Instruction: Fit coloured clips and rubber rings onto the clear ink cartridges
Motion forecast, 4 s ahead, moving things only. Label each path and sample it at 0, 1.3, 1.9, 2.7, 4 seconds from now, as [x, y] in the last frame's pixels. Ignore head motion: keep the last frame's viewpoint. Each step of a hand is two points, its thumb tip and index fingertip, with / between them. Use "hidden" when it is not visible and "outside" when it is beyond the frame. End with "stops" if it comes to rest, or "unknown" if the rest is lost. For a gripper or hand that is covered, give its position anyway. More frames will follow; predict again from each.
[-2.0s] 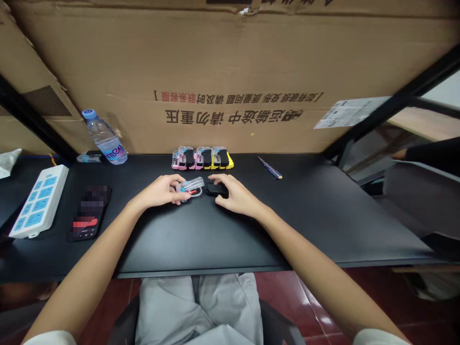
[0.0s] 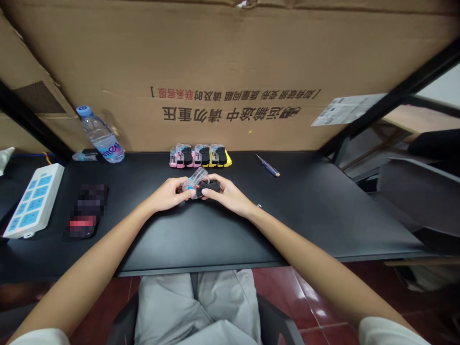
clear ink cartridge: [195, 181] [196, 181] [198, 189] [195, 167] [197, 183]
black plastic clip: [209, 188] [208, 188] [206, 182] [208, 169] [206, 179]
left hand: [198, 192]/[194, 194] [198, 193]/[201, 179] [196, 187]/[198, 178] [195, 180]/[189, 190] [192, 179]/[190, 170]
right hand: [201, 191]/[200, 181] [199, 191]/[199, 182] [209, 177]/[201, 176] [211, 175]/[211, 185] [209, 177]/[202, 171]

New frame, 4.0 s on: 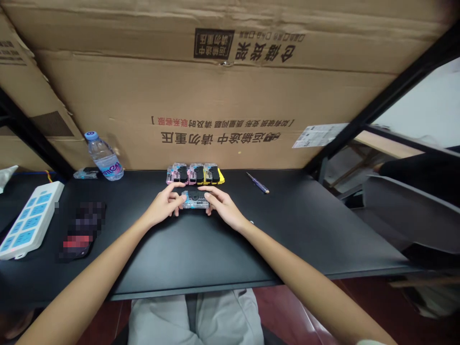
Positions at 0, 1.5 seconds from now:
clear ink cartridge: [193, 200] [202, 166]
black plastic clip: [201, 196] [210, 162]
left hand: [188, 197]/[186, 188] [172, 195]/[165, 186]
right hand: [204, 195]/[198, 189] [226, 186]/[226, 179]

